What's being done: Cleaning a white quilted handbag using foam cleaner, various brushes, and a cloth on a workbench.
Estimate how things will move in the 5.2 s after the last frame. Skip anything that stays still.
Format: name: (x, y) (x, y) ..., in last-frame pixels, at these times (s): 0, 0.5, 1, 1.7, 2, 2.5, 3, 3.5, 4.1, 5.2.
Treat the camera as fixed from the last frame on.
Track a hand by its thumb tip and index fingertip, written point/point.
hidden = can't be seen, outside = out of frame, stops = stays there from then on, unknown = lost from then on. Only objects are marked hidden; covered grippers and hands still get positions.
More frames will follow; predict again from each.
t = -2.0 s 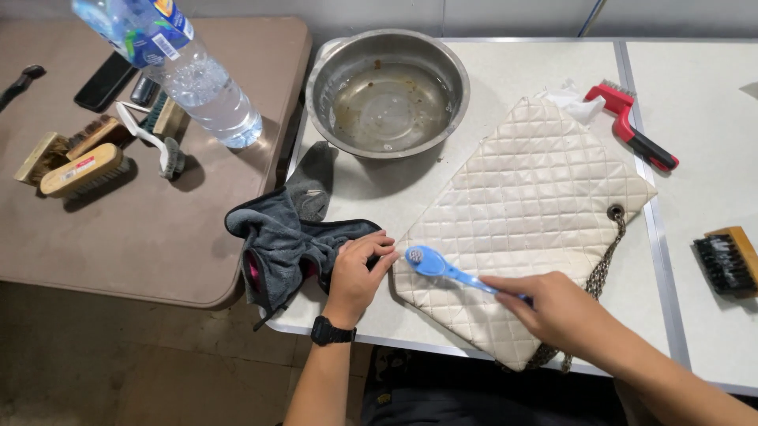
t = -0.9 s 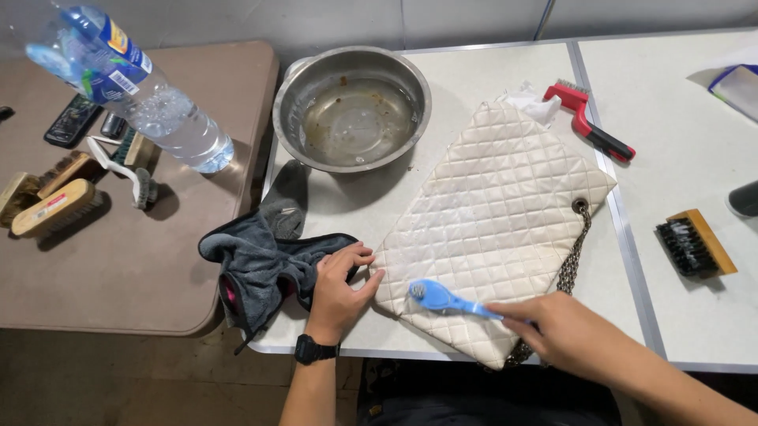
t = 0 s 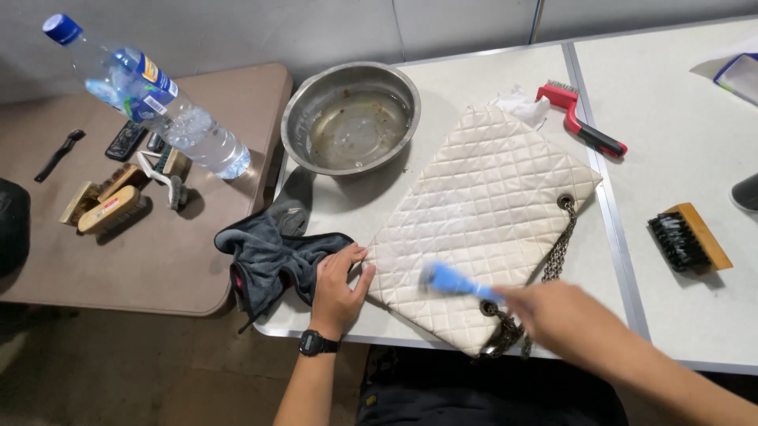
blue plastic brush with white bristles: (470, 288) (475, 329) (499, 299) (549, 253) (568, 265) (546, 266) (495, 273) (466, 320) (469, 297) (412, 236)
left hand: (373, 269)/(367, 256) (369, 266)/(366, 255) (370, 268)/(365, 255) (463, 366)/(467, 353) (445, 366)/(465, 354) (444, 369)/(464, 354) (443, 369)/(463, 355) (441, 369)/(461, 355) (422, 357)/(430, 341) (359, 245)/(365, 256)
right hand: (513, 293)/(495, 281) (524, 308)/(502, 306) (546, 306)/(526, 300) (583, 289)/(563, 272) (594, 296)/(576, 283) (579, 296)/(565, 278) (538, 287)/(523, 269) (509, 317)/(496, 302) (508, 305)/(497, 291) (433, 266)/(424, 249)

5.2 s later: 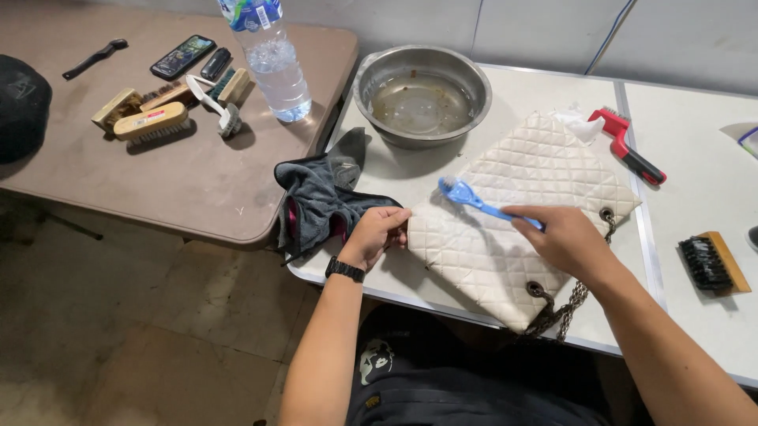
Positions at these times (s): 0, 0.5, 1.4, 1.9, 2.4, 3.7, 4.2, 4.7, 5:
blue plastic brush with white bristles: (486, 207) (477, 219) (472, 222) (459, 239) (460, 255) (481, 224) (492, 227) (478, 281) (463, 278)
right hand: (505, 238)/(492, 223) (497, 244)/(483, 231) (501, 250)/(486, 236) (495, 257)/(479, 243) (499, 268)/(485, 254) (507, 260)/(493, 244) (524, 252)/(516, 241) (524, 289)/(510, 274) (501, 287)/(489, 277)

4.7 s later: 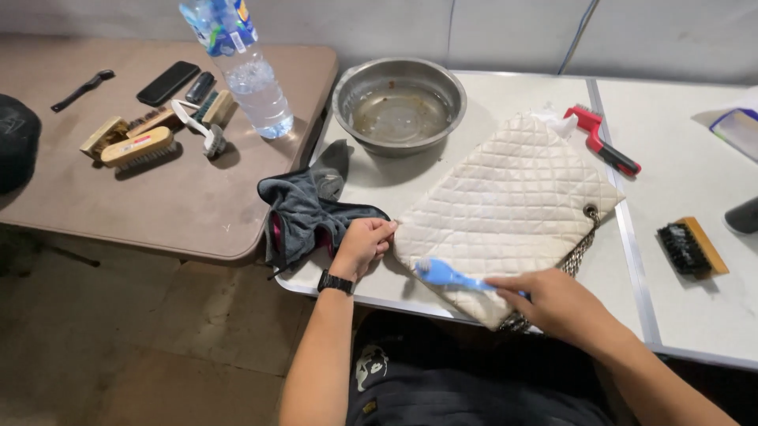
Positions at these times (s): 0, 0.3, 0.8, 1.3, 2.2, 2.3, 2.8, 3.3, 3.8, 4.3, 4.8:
blue plastic brush with white bristles: (463, 280) (449, 279) (464, 265) (503, 260) (491, 319) (524, 264) (507, 270) (540, 209) (497, 211) (493, 193) (489, 187)
right hand: (508, 285)/(494, 271) (485, 285)/(475, 275) (500, 282)/(489, 270) (527, 289)/(512, 277) (536, 313)/(517, 300) (552, 295)/(536, 282) (550, 269)/(533, 259) (554, 233)/(542, 224) (517, 236)/(506, 227) (503, 218)/(490, 210) (501, 214)/(490, 210)

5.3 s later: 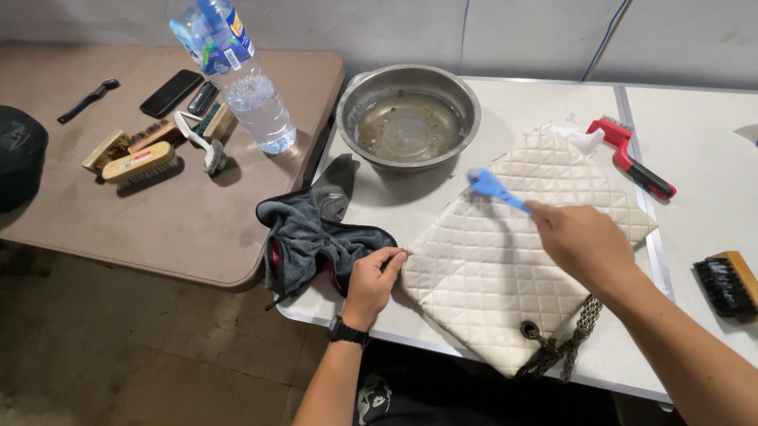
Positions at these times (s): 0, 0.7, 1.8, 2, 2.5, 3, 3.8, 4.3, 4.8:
blue plastic brush with white bristles: (509, 198) (492, 227) (443, 129) (439, 136) (492, 140) (541, 214) (466, 264) (503, 229) (566, 217)
left hand: (402, 253)/(407, 254) (402, 256)/(408, 258) (404, 255)/(409, 258) (406, 253)/(412, 256) (403, 253)/(410, 259) (402, 255)/(409, 261) (399, 255)/(405, 263) (400, 256)/(406, 263) (399, 255)/(403, 269)
right hand: (528, 226)/(514, 217) (532, 220)/(520, 213) (464, 139)/(460, 134) (452, 140)/(452, 137) (511, 148)/(496, 145) (566, 251)/(552, 235) (497, 284)/(485, 275) (524, 257)/(511, 247) (577, 256)/(559, 240)

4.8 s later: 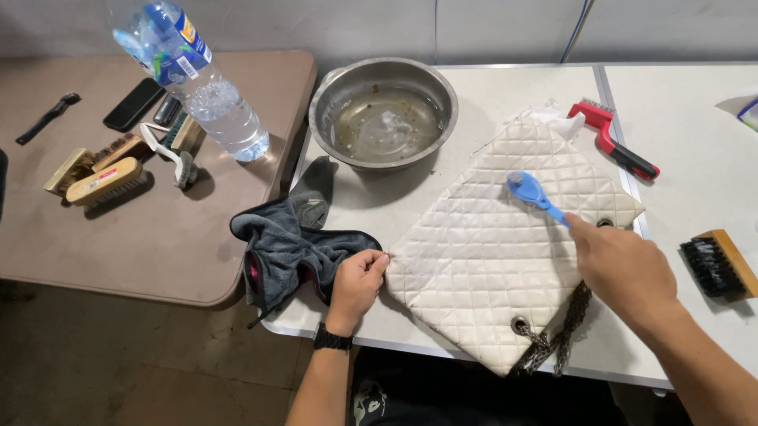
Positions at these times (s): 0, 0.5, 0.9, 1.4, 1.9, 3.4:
blue plastic brush with white bristles: (550, 208) (499, 308) (566, 242) (508, 349) (577, 277) (414, 136)
right hand: (562, 248)/(544, 231) (548, 310)/(527, 292) (590, 287)/(569, 270) (565, 349)/(538, 325) (601, 322)/(579, 294) (429, 144)/(428, 138)

